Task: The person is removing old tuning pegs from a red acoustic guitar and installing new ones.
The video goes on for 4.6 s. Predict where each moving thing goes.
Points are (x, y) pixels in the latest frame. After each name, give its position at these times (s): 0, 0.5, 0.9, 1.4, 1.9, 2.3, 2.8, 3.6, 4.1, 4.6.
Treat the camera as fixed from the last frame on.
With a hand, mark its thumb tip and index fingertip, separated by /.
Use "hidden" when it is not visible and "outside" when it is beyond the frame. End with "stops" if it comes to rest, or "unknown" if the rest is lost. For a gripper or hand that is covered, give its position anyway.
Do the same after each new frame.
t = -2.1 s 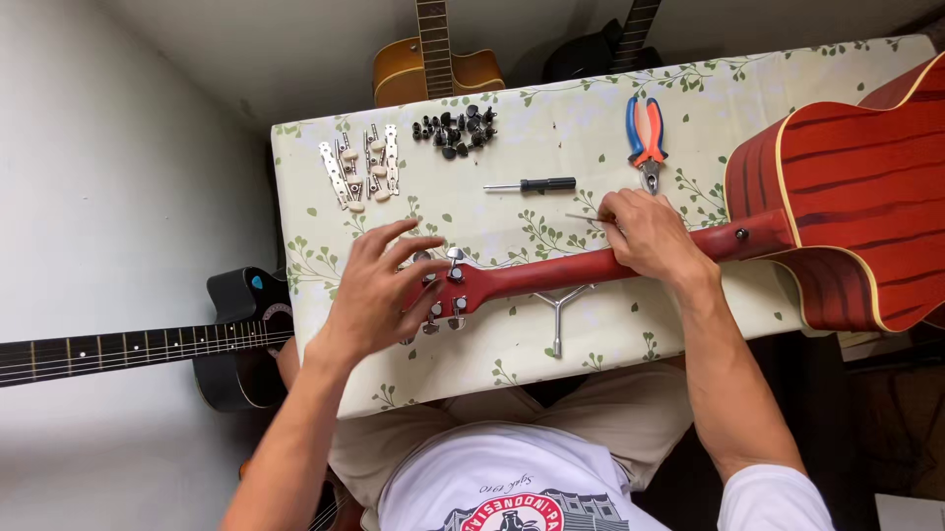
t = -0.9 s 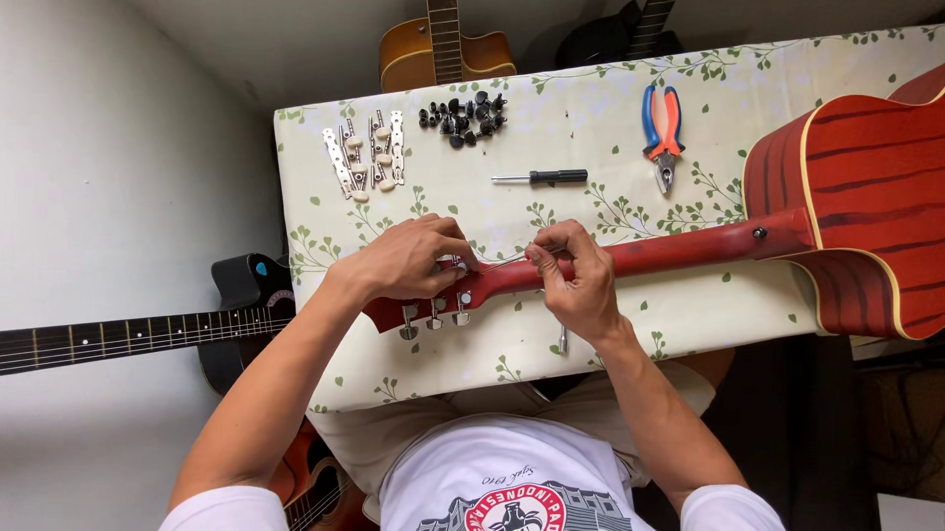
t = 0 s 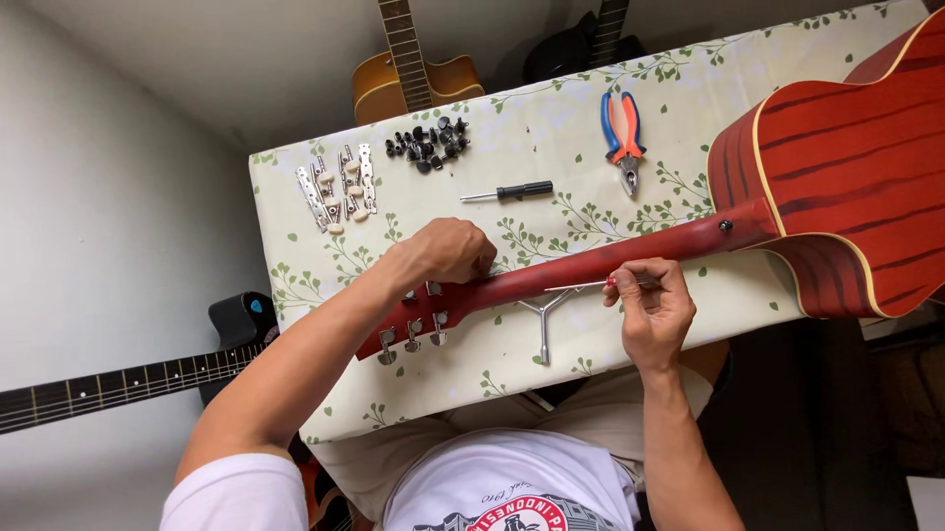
thin screwdriver with clear and red handle: (607, 283) (595, 271) (515, 285) (494, 286) (478, 288) (466, 279) stops
left hand: (475, 272)/(483, 271) (468, 260)/(468, 255) (430, 295)/(437, 283) (432, 307)/(437, 285) (436, 308)/(443, 284) (440, 294)/(453, 274) (434, 296)/(454, 276) (426, 293)/(450, 280) (427, 295)/(451, 282) (434, 301)/(453, 284)
right hand: (624, 270)/(627, 269) (605, 269)/(632, 255) (524, 277)/(538, 268) (503, 284)/(514, 279) (480, 292)/(499, 266) (461, 278)/(469, 259) (460, 277)/(466, 257) (462, 280)/(471, 262) (458, 287)/(465, 268) (463, 282)/(473, 262)

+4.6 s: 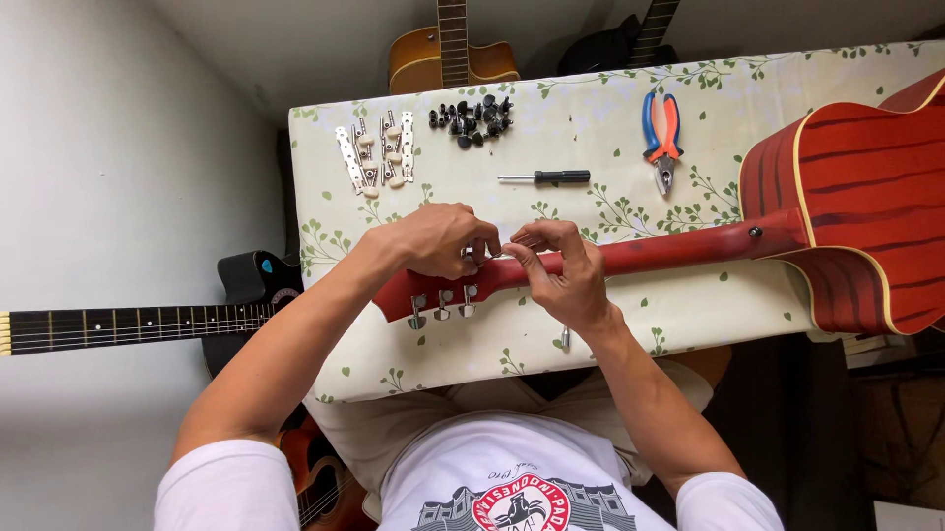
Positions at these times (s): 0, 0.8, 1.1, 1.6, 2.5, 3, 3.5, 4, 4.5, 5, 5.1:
thin screwdriver with clear and red handle: (520, 251) (546, 244) (536, 247) (531, 250) (524, 247) (547, 251) (554, 264) (547, 266) (547, 269) (532, 260) (529, 255)
left hand: (471, 269)/(491, 256) (474, 263)/(491, 244) (470, 263)/(489, 243) (472, 270)/(493, 247) (474, 260)/(507, 246) (467, 254)/(497, 239) (448, 268)/(463, 237) (465, 282)/(477, 261) (467, 282)/(480, 261) (481, 267)/(492, 258) (478, 265)/(498, 251)
right hand: (510, 251)/(526, 231) (556, 247)/(588, 226) (545, 249)/(578, 227) (539, 252)/(568, 228) (519, 245)/(542, 228) (551, 248)/(581, 231) (574, 257)/(611, 241) (564, 264)/(604, 247) (567, 270)/(604, 254) (539, 264)/(573, 245) (534, 252)/(559, 235)

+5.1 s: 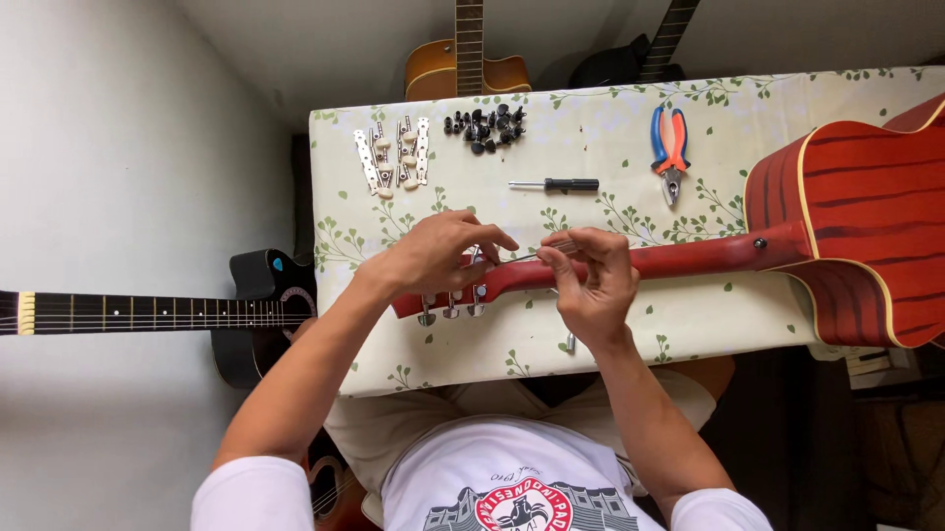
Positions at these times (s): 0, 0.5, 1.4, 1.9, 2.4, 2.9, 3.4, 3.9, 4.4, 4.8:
thin screwdriver with clear and red handle: (542, 254) (533, 249) (529, 252) (526, 255) (518, 253) (518, 253) (508, 242) (495, 246) (507, 247) (503, 250)
left hand: (491, 263)/(510, 251) (484, 262)/(503, 252) (484, 266)/(502, 256) (482, 266)/(507, 255) (480, 266)/(506, 257) (478, 266)/(503, 256) (486, 269)/(490, 262) (480, 258)/(486, 246) (473, 253)/(471, 235) (482, 263)/(469, 260)
right hand: (546, 251)/(572, 235) (531, 245)/(552, 229) (526, 250)/(545, 232) (523, 252)/(540, 232) (510, 252)/(525, 231) (509, 251)/(521, 230) (494, 248)/(511, 230) (488, 255)/(512, 251) (509, 247)/(529, 242) (508, 257)/(517, 244)

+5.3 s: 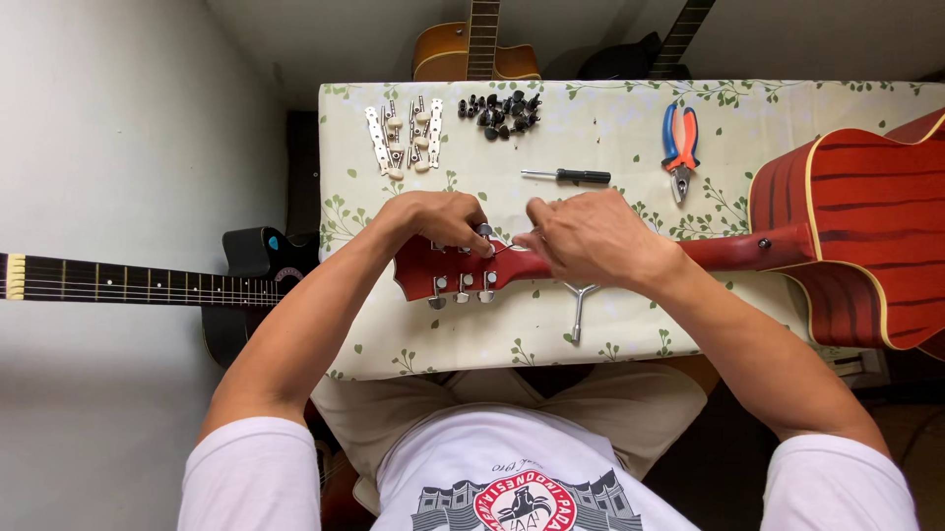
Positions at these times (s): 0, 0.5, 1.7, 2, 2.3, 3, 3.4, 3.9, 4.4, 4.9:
thin screwdriver with clear and red handle: (529, 239) (545, 212) (599, 279) (605, 278) (599, 278) hidden hidden (532, 236) (564, 274) (593, 309)
left hand: (491, 255)/(473, 253) (487, 252)/(473, 251) (486, 220)/(473, 236) (488, 223)/(474, 236) (486, 223)/(472, 236) (485, 231)/(469, 237) (493, 236)/(477, 237) (495, 242)/(492, 236) (494, 238)/(485, 227) (483, 232)/(482, 222)
right hand: (525, 235)/(551, 234) (540, 216)/(542, 211) (503, 256)/(503, 250) (504, 255)/(503, 254) (501, 252)/(501, 249) (497, 255)/(504, 254) (499, 253)/(506, 250) (520, 243)/(519, 244) (537, 298)/(532, 295) (525, 303)/(521, 299)

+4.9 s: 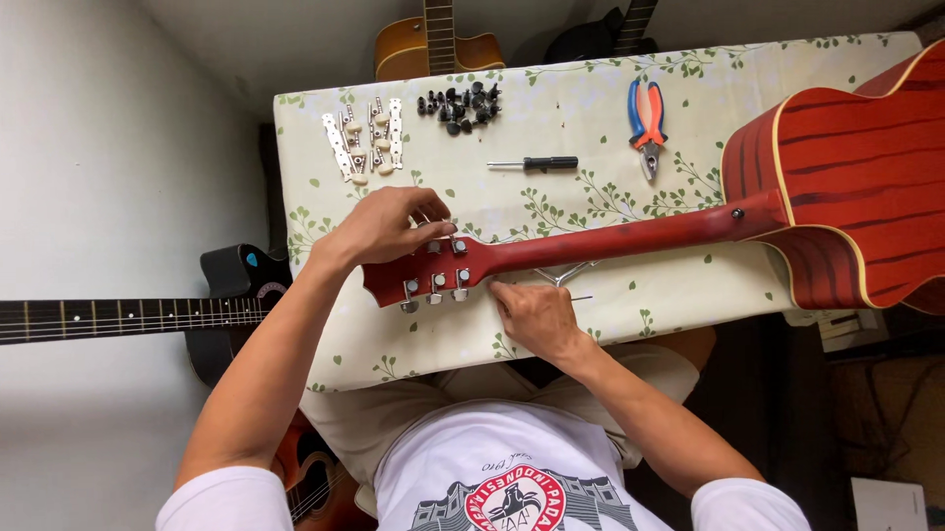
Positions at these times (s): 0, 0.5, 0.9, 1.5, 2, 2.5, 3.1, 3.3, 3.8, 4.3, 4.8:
thin screwdriver with clear and red handle: (567, 299) (546, 320) (527, 337) (539, 345) (576, 323) (567, 318) (558, 303) (557, 286) (526, 240) (504, 236) (499, 237)
tiny metal screw: hidden hidden hidden hidden (506, 325) (498, 315) (484, 292) (486, 270) (474, 242) (465, 246) hidden
left hand: (446, 233)/(445, 222) (454, 314)/(463, 297) (487, 338)/(496, 334) (501, 350)/(508, 359) (488, 320)/(497, 327) (487, 315)/(497, 320) (476, 297)/(493, 295) (465, 287)/(487, 288) (460, 239)/(459, 223) (455, 241)/(461, 232) (455, 243)/(461, 234)
right hand: (499, 300)/(495, 296) (514, 315)/(511, 315) (508, 322)/(509, 319) (511, 353)/(517, 329) (632, 343)/(605, 337) (626, 340)/(599, 335) (614, 320)/(583, 311) (613, 302)/(585, 292) (543, 237)/(529, 222) (509, 230)/(494, 217) (501, 231)/(485, 218)

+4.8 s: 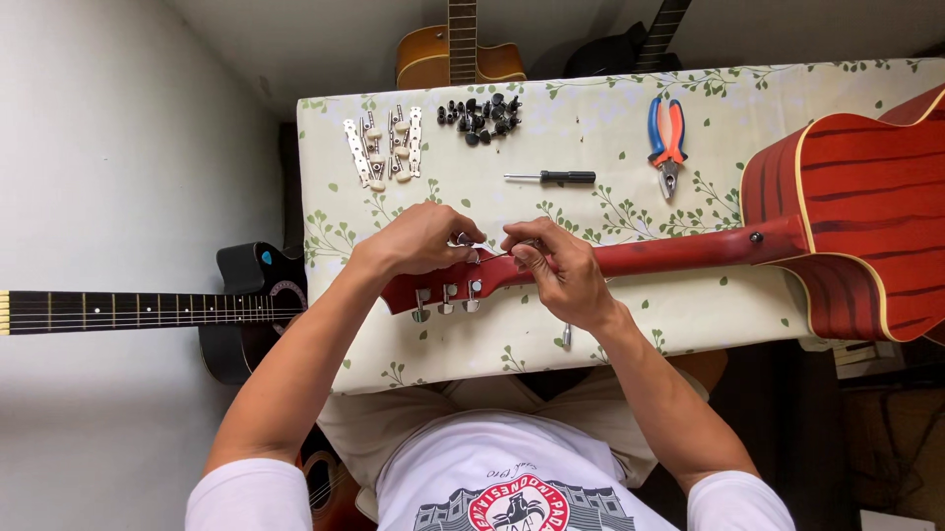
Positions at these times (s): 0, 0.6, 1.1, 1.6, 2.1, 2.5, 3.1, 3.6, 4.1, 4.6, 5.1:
thin screwdriver with clear and red handle: (517, 251) (503, 246) (505, 245) (503, 249) (502, 246) (502, 249) (509, 253) (502, 256) (503, 255) (505, 254) (539, 246)
left hand: (471, 253)/(477, 243) (476, 257)/(483, 240) (470, 260)/(480, 237) (470, 262)/(476, 239) (470, 262)/(476, 238) (471, 262)/(479, 238) (471, 261)/(478, 239) (481, 259)/(454, 258) (484, 263)/(449, 265) (483, 269)/(452, 265) (464, 269)/(453, 236)
right hand: (519, 245)/(503, 231) (499, 243)/(496, 241) (499, 249)/(520, 242) (515, 252)/(516, 245) (499, 248)/(514, 240) (510, 254)/(513, 244) (505, 251)/(524, 244) (513, 260)/(509, 254) (514, 259)/(500, 254) (537, 266)/(514, 255) (552, 254)/(556, 256)

